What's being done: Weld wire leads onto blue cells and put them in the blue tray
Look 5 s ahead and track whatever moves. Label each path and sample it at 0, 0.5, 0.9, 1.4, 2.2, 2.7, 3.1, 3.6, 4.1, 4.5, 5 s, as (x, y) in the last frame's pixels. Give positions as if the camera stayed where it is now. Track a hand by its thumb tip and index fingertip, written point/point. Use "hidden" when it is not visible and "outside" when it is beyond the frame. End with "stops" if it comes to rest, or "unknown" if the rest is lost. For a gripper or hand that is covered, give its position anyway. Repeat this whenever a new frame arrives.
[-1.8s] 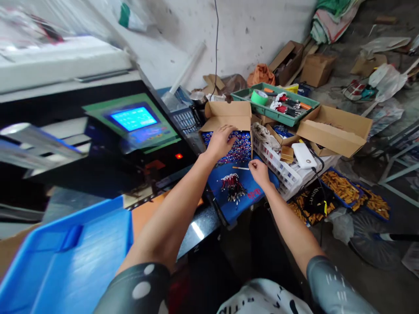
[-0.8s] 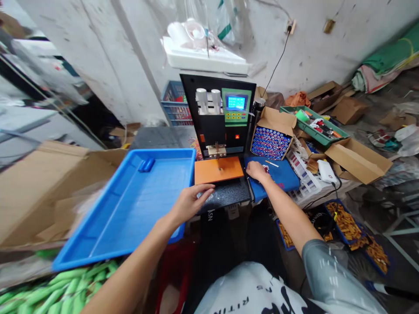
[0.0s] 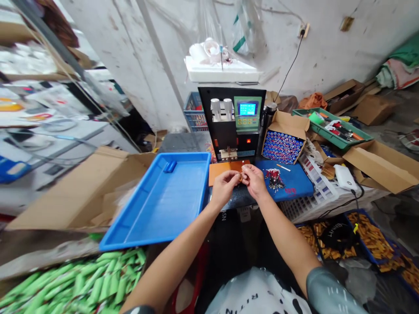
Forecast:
blue cylindrical cell: (167, 167) (167, 167) (167, 167) (188, 168) (228, 170) (231, 166) stops
red and black wire lead: (242, 175) (230, 180) (237, 181) (248, 181) (253, 179) (239, 165) (232, 163) stops
left hand: (241, 175)/(240, 176) (227, 182)/(226, 185) (203, 172)/(203, 177) (174, 170)/(168, 170) (232, 169)/(230, 166) stops
right hand: (243, 167)/(243, 170) (230, 179)/(232, 181) (235, 178)/(238, 181) (249, 177)/(250, 180) (257, 174)/(255, 177) (242, 162)/(241, 166) (234, 162)/(233, 164) (233, 161)/(232, 163) (233, 162)/(232, 164) (233, 162)/(232, 164) (232, 165)/(233, 168)

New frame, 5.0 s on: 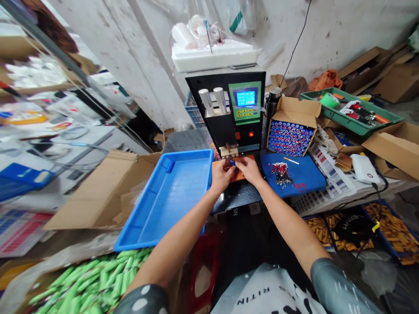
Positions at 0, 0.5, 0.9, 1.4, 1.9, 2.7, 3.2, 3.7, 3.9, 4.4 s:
red and black wire lead: (234, 160) (231, 167) (233, 172) (234, 171) (241, 167) (239, 165) (236, 160) stops
left hand: (236, 166)/(234, 163) (230, 170)/(229, 167) (233, 175)/(234, 177) (232, 175)/(233, 173) (235, 175)/(239, 165) (236, 167)/(235, 168) (236, 167)/(237, 165) stops

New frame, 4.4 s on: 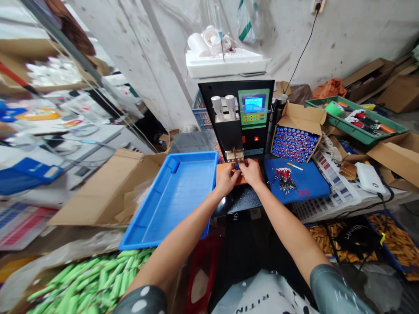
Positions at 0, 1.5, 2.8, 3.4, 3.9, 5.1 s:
blue cylindrical cell: (236, 166) (314, 145) hidden hidden hidden hidden
red and black wire lead: (239, 163) (313, 154) hidden hidden hidden hidden
left hand: (241, 171)/(240, 169) (301, 135)/(302, 132) (296, 133)/(300, 130) (295, 136)/(300, 129) (286, 168)/(288, 168) (254, 179)/(253, 176)
right hand: (239, 163)/(240, 166) (314, 147)/(311, 151) (308, 141)/(308, 139) (310, 137)/(310, 138) (285, 166)/(283, 168) (261, 163)/(260, 165)

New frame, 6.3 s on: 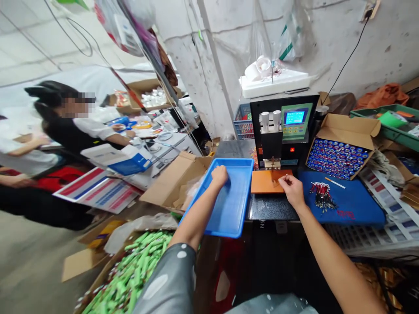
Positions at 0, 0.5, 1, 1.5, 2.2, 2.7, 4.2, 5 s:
blue cylindrical cell: hidden (226, 171) (269, 180) (272, 176) stops
red and black wire lead: (280, 179) (280, 181) (281, 180) (278, 176) (274, 172) (274, 172) (273, 181) (272, 183)
left hand: (223, 171)/(223, 170) (227, 172)/(224, 171) (272, 184)/(269, 180) (276, 181)/(274, 178) (276, 179)/(274, 176) (276, 179)/(274, 176) (273, 181)/(272, 175) (271, 186)/(272, 186)
right hand: (280, 179)/(281, 182) (279, 180)/(278, 183) (283, 178)/(281, 182) (281, 174)/(279, 178) (275, 171)/(273, 173) (275, 172)/(273, 174) (276, 177)/(277, 181) (274, 181)/(275, 184)

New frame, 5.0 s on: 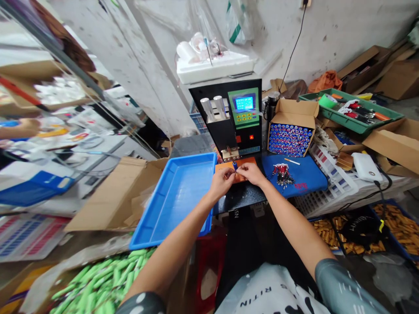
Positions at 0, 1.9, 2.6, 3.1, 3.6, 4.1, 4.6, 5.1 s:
blue cylindrical cell: (235, 166) (234, 164) (233, 164) (233, 164) (234, 165) (246, 170) (289, 150) (315, 142)
red and black wire lead: (235, 173) (237, 162) (236, 162) (236, 162) (243, 170) (251, 178) (291, 160) (317, 152)
left hand: (233, 175)/(235, 175) (238, 169)/(238, 168) (237, 169)/(237, 168) (236, 169)/(236, 168) (237, 169)/(237, 168) (250, 171)/(243, 168) (292, 153)/(285, 146) (303, 139)/(306, 133)
right hand: (236, 170)/(239, 173) (237, 159)/(238, 164) stops

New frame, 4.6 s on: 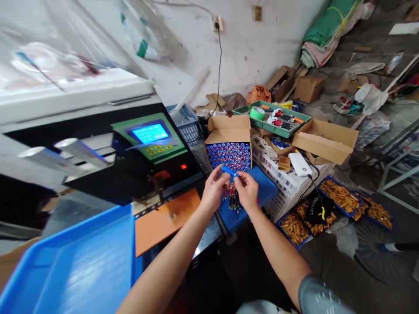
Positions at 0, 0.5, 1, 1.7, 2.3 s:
blue cylindrical cell: (228, 171) (255, 153) (255, 152) (247, 147) hidden
red and black wire lead: (234, 181) (259, 162) (260, 160) hidden hidden
left hand: (230, 176)/(224, 166) (243, 153)/(244, 146) (244, 150)/(245, 147) (242, 154)/(245, 150) (239, 148)/(235, 136)
right hand: (235, 177)/(236, 174) (257, 158)/(259, 156) (257, 157)/(259, 155) (246, 149)/(247, 147) (243, 149)/(249, 135)

